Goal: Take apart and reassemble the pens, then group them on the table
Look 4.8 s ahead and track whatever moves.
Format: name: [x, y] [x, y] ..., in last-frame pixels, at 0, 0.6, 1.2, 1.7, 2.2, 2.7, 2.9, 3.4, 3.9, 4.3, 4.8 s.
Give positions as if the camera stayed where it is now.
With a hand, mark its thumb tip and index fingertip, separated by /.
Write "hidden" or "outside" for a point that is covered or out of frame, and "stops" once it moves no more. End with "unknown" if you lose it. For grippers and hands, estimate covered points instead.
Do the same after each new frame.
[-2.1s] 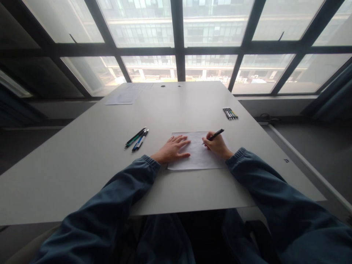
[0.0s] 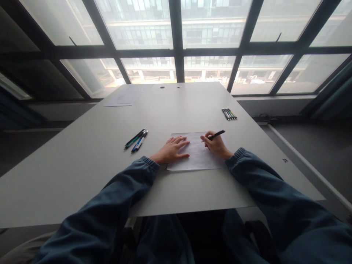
black pen: [215, 136] [213, 135] [216, 133] [202, 142] [198, 141] [194, 140] [193, 136] [191, 135] [236, 103] [239, 108] [235, 111]
left hand: [189, 156]/[190, 142] [189, 156]/[191, 142] [189, 156]/[190, 142] [190, 148]/[190, 143] [188, 144]/[187, 144] [184, 140]/[183, 140] [181, 136]/[180, 137] [178, 134]/[177, 142] [173, 131]/[177, 134] stops
right hand: [201, 137]/[205, 140] [201, 140]/[205, 142] [202, 136]/[207, 139] [195, 145]/[196, 144] [213, 128]/[200, 138] [200, 135]/[200, 141] [200, 138]/[198, 136] [203, 137]/[195, 133] [239, 112]/[238, 110] [242, 114]/[242, 115] [238, 118]/[238, 116]

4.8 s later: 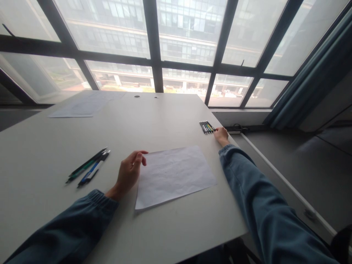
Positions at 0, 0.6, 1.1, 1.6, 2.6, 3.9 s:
clear pen with black grip: [99, 165] [99, 165] [99, 165] [99, 165] hidden [167, 156]
left hand: [141, 154]/[147, 155] [142, 154]/[147, 155] [143, 155]/[148, 157] [143, 159]/[146, 157] [112, 152]/[110, 156] [153, 159]/[154, 154]
right hand: [216, 132]/[215, 131] [217, 132]/[215, 130] [222, 128]/[219, 126] [176, 151]/[170, 153] [172, 159]/[166, 162] [182, 155]/[182, 153]

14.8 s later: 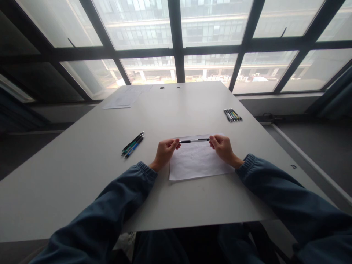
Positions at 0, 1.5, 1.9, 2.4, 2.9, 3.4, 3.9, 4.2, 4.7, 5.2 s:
left hand: [180, 139]/[181, 147] [182, 142]/[182, 141] [183, 144]/[183, 140] [183, 145]/[183, 145] [181, 145]/[181, 149] [186, 148]/[183, 138] [183, 144]/[183, 142] [182, 143]/[182, 144] [185, 146]/[183, 139] [183, 144]/[182, 143]
right hand: [210, 136]/[210, 145] [206, 140]/[204, 140] [207, 139]/[205, 143] [207, 139]/[209, 147] [206, 141]/[206, 146] stops

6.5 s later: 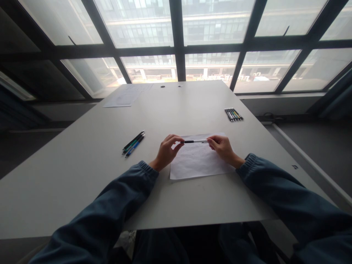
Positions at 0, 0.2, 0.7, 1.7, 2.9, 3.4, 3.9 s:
clear pen with black grip: [197, 142] [197, 142] [197, 143] [204, 136] [204, 140] stops
thin pen ink refill: hidden hidden hidden [185, 138] [189, 141] [193, 142] [194, 143]
left hand: [184, 143]/[184, 142] [184, 143]/[184, 142] [181, 142]/[180, 150] [180, 139]/[181, 139] [184, 143]/[185, 144] stops
right hand: [208, 139]/[207, 142] [208, 139]/[207, 143] [208, 140]/[206, 143] [214, 134]/[212, 136] [213, 140]/[211, 139] [205, 141]/[203, 138] [205, 142]/[203, 145]

